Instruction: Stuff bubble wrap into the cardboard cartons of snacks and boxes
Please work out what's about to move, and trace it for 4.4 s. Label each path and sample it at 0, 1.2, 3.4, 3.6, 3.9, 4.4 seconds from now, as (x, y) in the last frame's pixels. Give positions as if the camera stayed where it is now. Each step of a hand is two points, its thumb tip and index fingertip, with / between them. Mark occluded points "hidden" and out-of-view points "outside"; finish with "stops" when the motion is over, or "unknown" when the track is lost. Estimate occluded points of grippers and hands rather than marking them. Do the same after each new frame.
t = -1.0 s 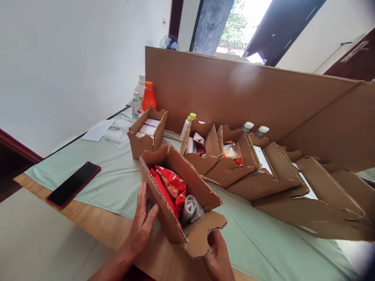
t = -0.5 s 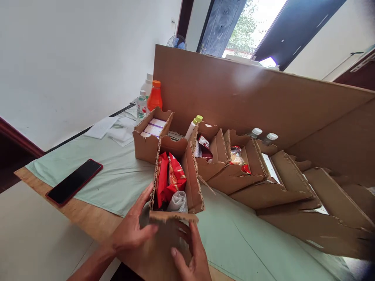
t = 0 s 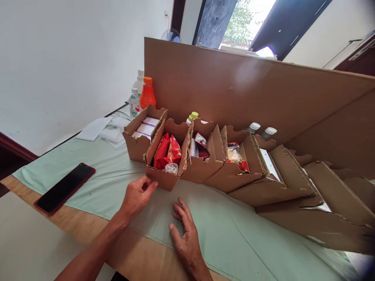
cardboard carton of red snack packets: (168, 155) (174, 142) stops
cardboard carton of white and purple boxes: (144, 133) (141, 135) (239, 213) stops
bubble wrap sheet: (113, 136) (113, 136) (108, 146) (133, 227) outside (205, 265)
left hand: (156, 180)/(152, 187) (106, 203)/(110, 201) (92, 141)/(98, 140) (128, 197)/(135, 192) (200, 273)/outside (167, 230)/(170, 222)
right hand: (173, 222)/(172, 205) (139, 151)/(137, 153) unknown

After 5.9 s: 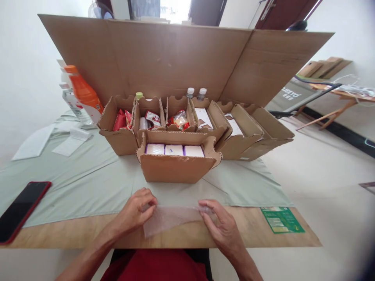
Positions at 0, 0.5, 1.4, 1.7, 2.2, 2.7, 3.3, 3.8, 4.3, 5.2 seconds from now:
cardboard carton of white and purple boxes: (177, 158) (177, 158) (177, 158) (177, 158) (177, 158) (177, 158) (177, 158) (186, 165) (208, 163) (75, 157)
bubble wrap sheet: (175, 218) (167, 209) (169, 210) (176, 208) (180, 147) (179, 150) (180, 145) (185, 161) (202, 159) (70, 155)
left hand: (152, 202)/(155, 208) (148, 223)/(153, 213) (142, 201)/(143, 202) (132, 200)/(135, 179) unknown
right hand: (206, 210)/(200, 204) (206, 219)/(199, 205) (195, 206)/(193, 205) (217, 203)/(217, 184) (209, 141)/(205, 140) (207, 143)/(207, 141) (235, 144)/(227, 144) (208, 185)/(208, 179) (225, 181)/(228, 171) (106, 168)/(100, 156)

